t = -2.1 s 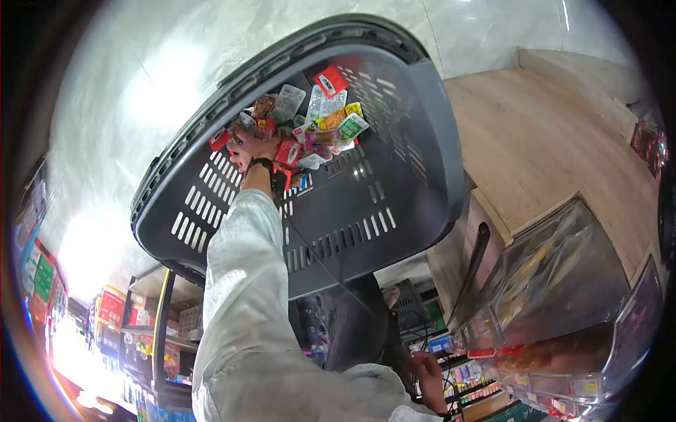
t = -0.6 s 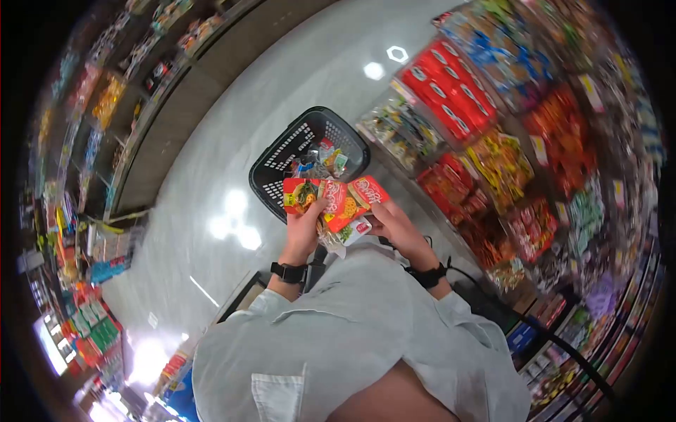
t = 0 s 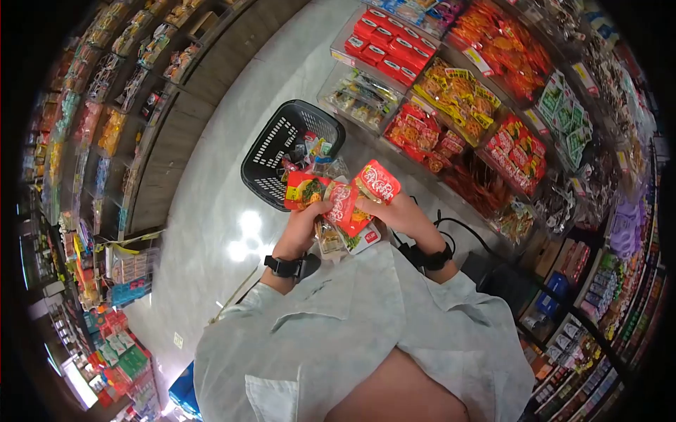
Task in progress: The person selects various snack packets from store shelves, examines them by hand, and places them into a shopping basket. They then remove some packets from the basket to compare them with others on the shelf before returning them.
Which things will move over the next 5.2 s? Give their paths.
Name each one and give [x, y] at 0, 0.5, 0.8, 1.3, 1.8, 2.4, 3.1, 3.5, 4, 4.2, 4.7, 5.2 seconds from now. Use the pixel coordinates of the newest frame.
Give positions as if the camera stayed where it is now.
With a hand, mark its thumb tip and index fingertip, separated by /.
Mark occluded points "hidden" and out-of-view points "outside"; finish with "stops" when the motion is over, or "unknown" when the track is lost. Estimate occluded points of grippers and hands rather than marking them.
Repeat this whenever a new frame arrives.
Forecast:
red snack pouch with food picture: [372, 188] [374, 191] [348, 185] [354, 212] [424, 254] [479, 290] [514, 276] [536, 204] [548, 190] [552, 176] [545, 164] [545, 164]
red snack pouch with food picture: [320, 196] [328, 189] [309, 186] [309, 201] [352, 233] [438, 287] [491, 251] [506, 198] [528, 176] [531, 173] [525, 171] [518, 195]
green and white seaweed packet: [362, 238] [351, 239] [328, 233] [310, 243] [351, 275] [427, 317] [486, 283] [512, 228] [535, 206] [539, 204] [539, 199] [522, 219]
blue-edged clear snack packet: hidden [350, 165] [325, 162] [332, 187] [384, 239] [447, 308] [502, 277] [528, 221] [545, 196] [547, 190] [549, 189] hidden
pink-topped clear snack packet: [330, 239] [319, 235] [296, 227] [283, 230] [321, 257] [411, 306] [477, 267] [497, 209] [524, 193] [529, 194] [525, 185] [509, 194]
left hand: [328, 204]/[328, 189] [331, 199]/[337, 169] [312, 195]/[317, 168] [308, 209]/[321, 194] [356, 251]/[376, 223] [437, 304]/[446, 282] [497, 269]/[502, 255] [518, 210]/[518, 203] [539, 187]/[536, 179] [540, 182]/[538, 175] [542, 180]/[538, 174] [530, 207]/[528, 206]
right hand: [359, 202]/[356, 191] [363, 207]/[363, 189] [338, 199]/[342, 184] [348, 218]/[358, 208] [418, 260]/[427, 249] [471, 301]/[483, 290] [513, 277]/[517, 273] [528, 217]/[528, 211] [549, 190]/[544, 186] [548, 181]/[544, 177] [558, 183]/[554, 176] [537, 197]/[540, 193]

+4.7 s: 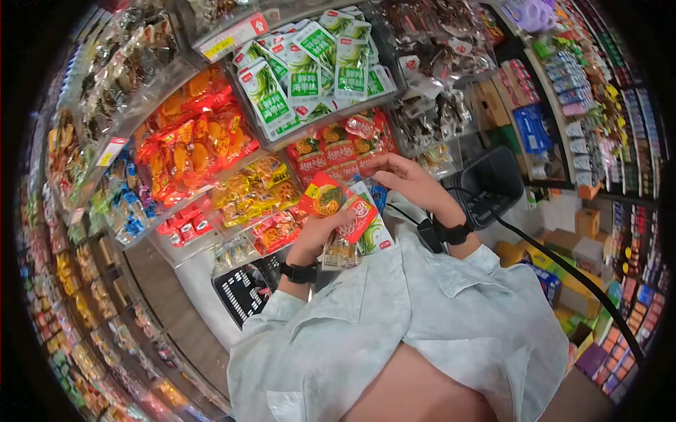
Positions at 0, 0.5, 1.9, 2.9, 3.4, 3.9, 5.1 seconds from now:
red snack pouch with food picture: [338, 207] [361, 234] [404, 216] [361, 126] stops
green and white seaweed packet: [373, 230] [369, 281] [398, 310] [321, 301] [322, 289] [312, 302] [362, 315]
blue-edged clear snack packet: [376, 194] hidden hidden hidden hidden hidden [341, 307]
pink-topped clear snack packet: [340, 251] [336, 280] [383, 343] [333, 334] [341, 325] [327, 333] [350, 349]
left hand: [353, 213]/[350, 196] [367, 263]/[373, 241] [401, 321]/[395, 293] [333, 306]/[324, 288] [336, 296]/[328, 278] [324, 308]/[314, 287] [350, 323]/[353, 308]
right hand: [376, 178]/[369, 167] [364, 242]/[370, 219] [418, 252]/[417, 230] [328, 185]/[332, 163] [312, 235]/[304, 229] [320, 296]/[304, 284] [371, 309]/[368, 299]

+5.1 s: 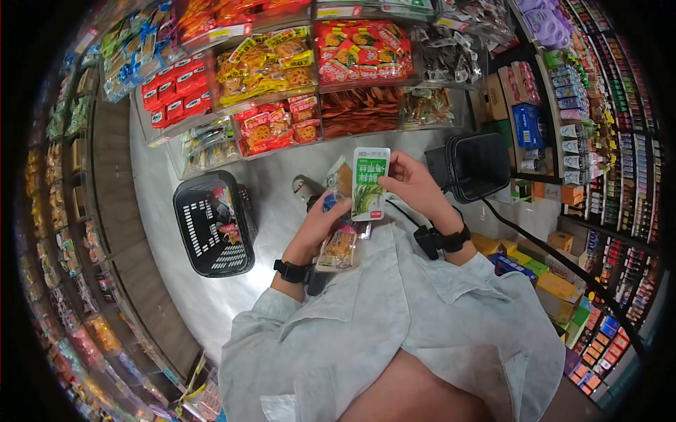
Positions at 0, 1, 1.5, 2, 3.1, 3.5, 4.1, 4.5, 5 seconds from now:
green and white seaweed packet: [370, 184] [479, 174] [435, 118] [372, 71] outside hidden hidden hidden hidden
blue-edged clear snack packet: [340, 179] [453, 202] [404, 162] [345, 135] [333, 103] [360, 126] [446, 169] [461, 192] [452, 187]
blue-edged clear snack packet: [331, 200] [448, 210] [391, 173] [336, 150] [324, 117] [347, 144] [429, 182] [449, 212] [433, 226]
pink-topped clear snack packet: [338, 246] [441, 242] [392, 216] [335, 191] [331, 160] [344, 187] [425, 225] [448, 255] [428, 267]
left hand: [349, 200]/[352, 190] [457, 202]/[452, 198] [409, 172]/[408, 168] [351, 145]/[358, 146] [338, 112]/[341, 108] [363, 144]/[364, 136] [446, 188]/[432, 171] [461, 220]/[449, 206] [439, 234]/[431, 221]
right hand: [380, 181]/[378, 168] [480, 179]/[477, 159] [443, 133]/[440, 120] [389, 81]/[388, 77] [353, 97]/[345, 82] [375, 138]/[372, 120] [450, 178]/[447, 164] [463, 196]/[457, 186] [453, 189]/[445, 180]

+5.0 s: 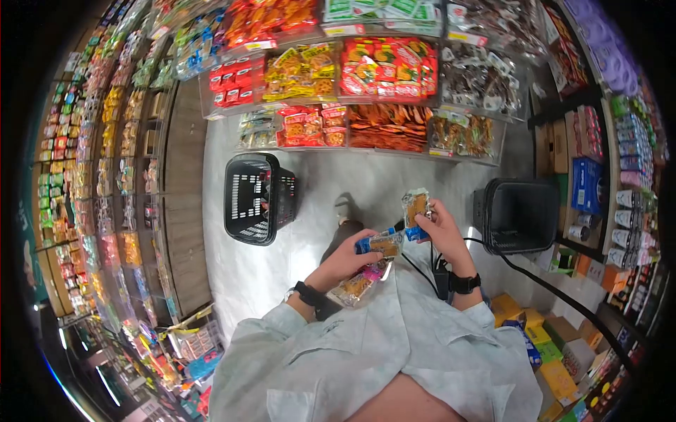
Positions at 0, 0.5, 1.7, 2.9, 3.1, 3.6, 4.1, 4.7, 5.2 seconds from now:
blue-edged clear snack packet: [416, 213] [282, 185] [181, 54] hidden hidden hidden hidden hidden hidden
blue-edged clear snack packet: [380, 246] [289, 216] [224, 183] [254, 203] [262, 194] [277, 176] [286, 155] [257, 124] [229, 99]
pink-topped clear snack packet: [358, 284] [251, 255] [196, 200] [225, 248] [233, 239] [268, 216] [290, 190] [256, 132] [231, 105]
clear packet of dark meat: hidden hidden hidden [238, 218] [252, 211] [280, 189] [298, 162] [274, 141] [236, 119]
left hand: [381, 256]/[383, 241] [263, 226]/[271, 214] [203, 180]/[206, 174] [229, 210]/[231, 206] [237, 200]/[240, 196] [265, 174]/[264, 173] [276, 151]/[274, 151] [238, 119]/[243, 117] [203, 93]/[211, 91]
right hand: [417, 215]/[416, 205] [287, 182]/[295, 183] [192, 149]/[193, 144] [226, 224]/[233, 195] [240, 215]/[251, 182] [267, 186]/[279, 176] [288, 176]/[298, 153] [255, 123]/[264, 112] [232, 94]/[247, 93]

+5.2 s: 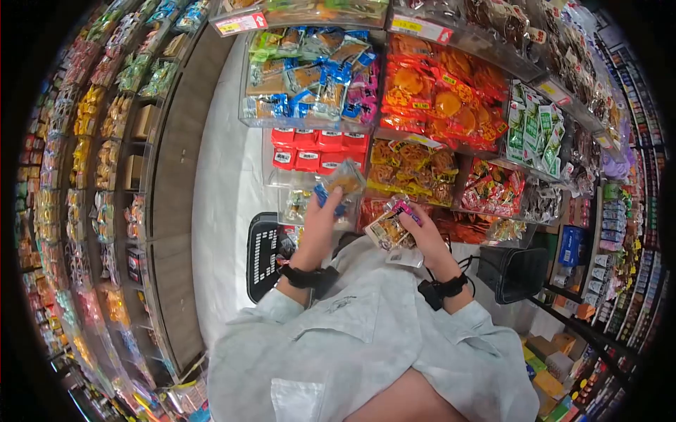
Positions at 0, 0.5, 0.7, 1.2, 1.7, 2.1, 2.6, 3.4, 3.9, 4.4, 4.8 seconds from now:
blue-edged clear snack packet: [340, 187] [321, 81] [327, 98] [327, 98] [327, 98] [327, 98] [327, 98] hidden hidden hidden hidden
pink-topped clear snack packet: [392, 226] [404, 219] [407, 215] [405, 203] [315, 123] [336, 89] [310, 85] [314, 94] stops
small red snack packet: hidden hidden hidden hidden hidden hidden hidden [474, 268] [501, 288] [488, 281] [466, 272]
clear packet of dark meat: [404, 249] [407, 247] [410, 242] [418, 229] [419, 216] [431, 227] [425, 245] [475, 278] [504, 294] [498, 297] [479, 282]
left hand: [338, 189]/[339, 182] [333, 85]/[298, 54] [329, 109]/[314, 74] [392, 218]/[388, 203] [316, 143]/[306, 127] [333, 111]/[327, 79] [302, 106]/[304, 79] [466, 299]/[469, 272] [497, 312]/[503, 288] [492, 317]/[503, 293] [464, 302]/[478, 279]
right hand: [402, 214]/[400, 205] [416, 210]/[415, 204] [419, 206]/[418, 199] [410, 200]/[411, 185] [414, 213]/[413, 198] [431, 222]/[432, 212] [424, 241]/[425, 233] [479, 283]/[481, 266] [510, 302]/[508, 293] [503, 303]/[498, 288] [477, 290]/[477, 275]

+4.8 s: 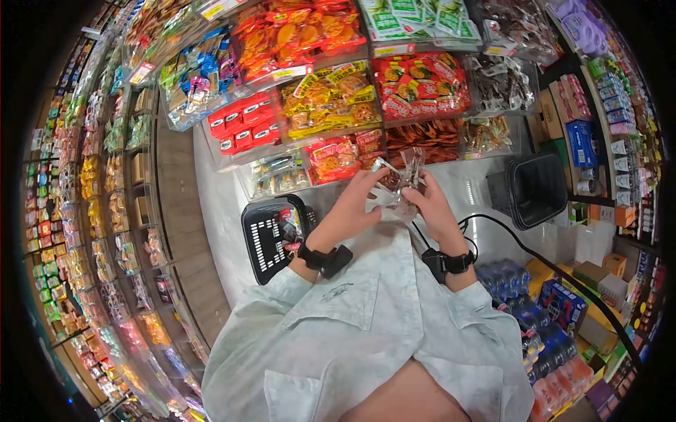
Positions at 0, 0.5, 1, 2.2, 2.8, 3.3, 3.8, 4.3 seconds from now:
small red snack packet: [386, 173] [262, 146] [252, 146] [265, 134] stops
clear packet of dark meat: [409, 179] [316, 161] [297, 164] [377, 194] [505, 256] [551, 204] [544, 138] [521, 74]
left hand: [385, 205]/[388, 170] [254, 150]/[254, 147] [247, 151]/[245, 143] [360, 210]/[372, 185] [482, 258]/[483, 248] [530, 209]/[528, 204] [530, 153]/[524, 148] [532, 110]/[516, 99]
right hand: [405, 189]/[406, 174] [328, 175]/[333, 168] [317, 177]/[327, 170] [373, 209]/[387, 190] [494, 263]/[500, 247] [542, 217]/[536, 210] [542, 147]/[536, 145] [528, 84]/[521, 81]

